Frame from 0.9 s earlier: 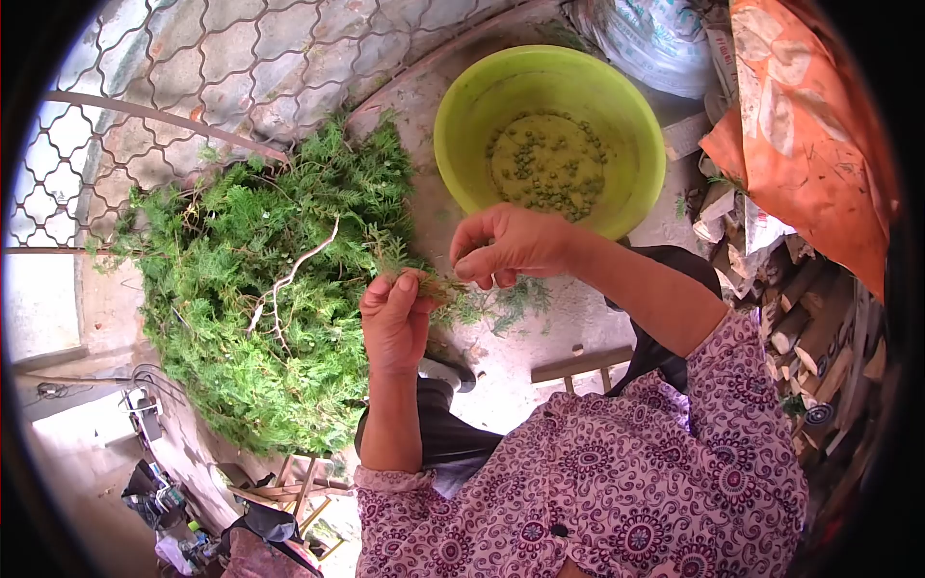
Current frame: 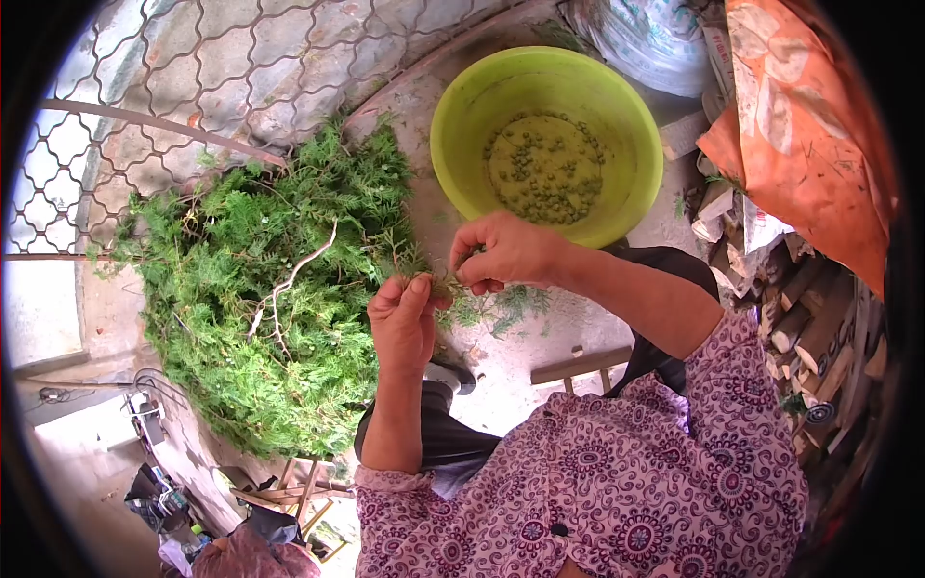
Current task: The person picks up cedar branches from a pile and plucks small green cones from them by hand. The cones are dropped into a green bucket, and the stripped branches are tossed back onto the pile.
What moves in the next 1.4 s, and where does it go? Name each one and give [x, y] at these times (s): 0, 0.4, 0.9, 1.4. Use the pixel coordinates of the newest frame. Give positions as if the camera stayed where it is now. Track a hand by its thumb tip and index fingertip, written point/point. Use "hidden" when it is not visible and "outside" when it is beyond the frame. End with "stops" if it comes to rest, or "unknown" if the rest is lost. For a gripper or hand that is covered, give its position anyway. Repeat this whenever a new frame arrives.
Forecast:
small cedar sprig: [421, 279] [387, 283] [435, 302] hidden
left hand: [419, 279]/[426, 280] [361, 285]/[376, 290] [433, 319]/[433, 332] [461, 396]/[459, 396]
right hand: [462, 277]/[458, 273] [512, 175]/[509, 172] [679, 184]/[677, 189] [651, 365]/[651, 367]

